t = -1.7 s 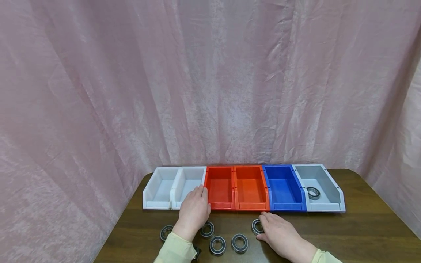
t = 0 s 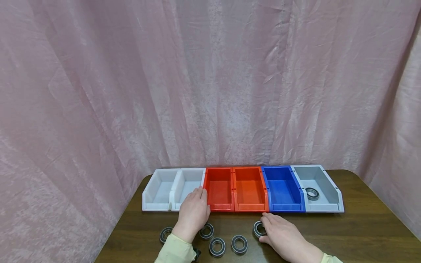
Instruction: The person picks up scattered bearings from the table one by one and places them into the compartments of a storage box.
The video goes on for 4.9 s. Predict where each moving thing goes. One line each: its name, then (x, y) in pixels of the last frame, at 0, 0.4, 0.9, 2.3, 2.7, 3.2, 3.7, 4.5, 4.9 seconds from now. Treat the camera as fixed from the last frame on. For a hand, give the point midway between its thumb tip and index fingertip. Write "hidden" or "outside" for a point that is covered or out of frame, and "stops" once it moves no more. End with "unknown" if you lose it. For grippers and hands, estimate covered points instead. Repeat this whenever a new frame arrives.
metal ball bearing: (261, 229) (262, 229) (265, 222) (274, 207) (278, 203) (281, 196) (282, 190) (281, 184) (281, 183)
right hand: (257, 228) (259, 228) (262, 222) (271, 208) (274, 202) (277, 196) (278, 190) (278, 185) (278, 184)

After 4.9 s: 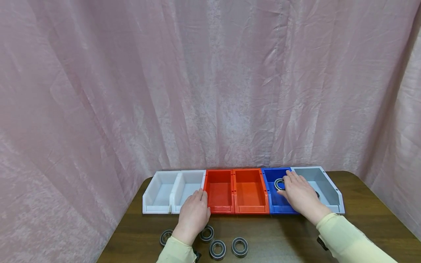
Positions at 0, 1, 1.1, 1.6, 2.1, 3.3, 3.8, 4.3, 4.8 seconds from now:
metal ball bearing: (281, 185) (280, 185) (280, 186) (279, 187) (279, 188) (278, 191) (278, 192) stops

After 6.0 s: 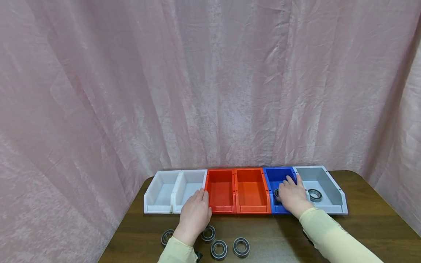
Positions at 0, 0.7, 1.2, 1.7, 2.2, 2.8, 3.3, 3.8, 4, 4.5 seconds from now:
right hand: (276, 192) (275, 189) (276, 190) (275, 192) (271, 198) (264, 210) (257, 220) (248, 231) (245, 234) (242, 241)

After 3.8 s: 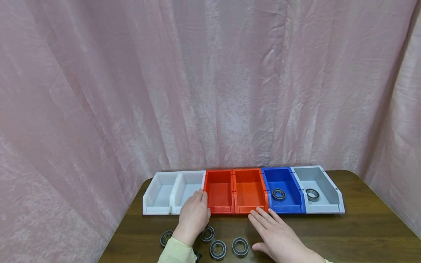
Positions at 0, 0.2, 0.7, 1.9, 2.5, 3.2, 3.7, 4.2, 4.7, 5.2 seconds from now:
metal ball bearing: (240, 247) (240, 247) (240, 247) (240, 247) (240, 247) (240, 247) (240, 247) (239, 246) (242, 240) (245, 228)
right hand: (246, 231) (244, 234) (241, 241) (236, 247) (235, 247) (235, 247) (235, 247) (234, 245) (237, 241) (241, 229)

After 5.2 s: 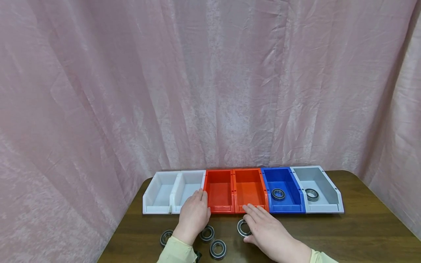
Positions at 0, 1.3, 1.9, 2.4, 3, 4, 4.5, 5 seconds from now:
metal ball bearing: (245, 227) (251, 197) (249, 191) (247, 189) (246, 189) (245, 190) stops
right hand: (241, 229) (248, 197) (246, 192) (244, 189) (244, 188) (242, 189) stops

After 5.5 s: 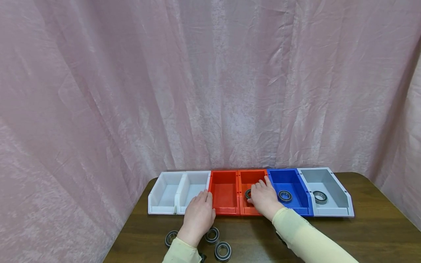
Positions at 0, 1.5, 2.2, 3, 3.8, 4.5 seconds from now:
right hand: (249, 194) (250, 203) (247, 190) (255, 194) (263, 201) (263, 201)

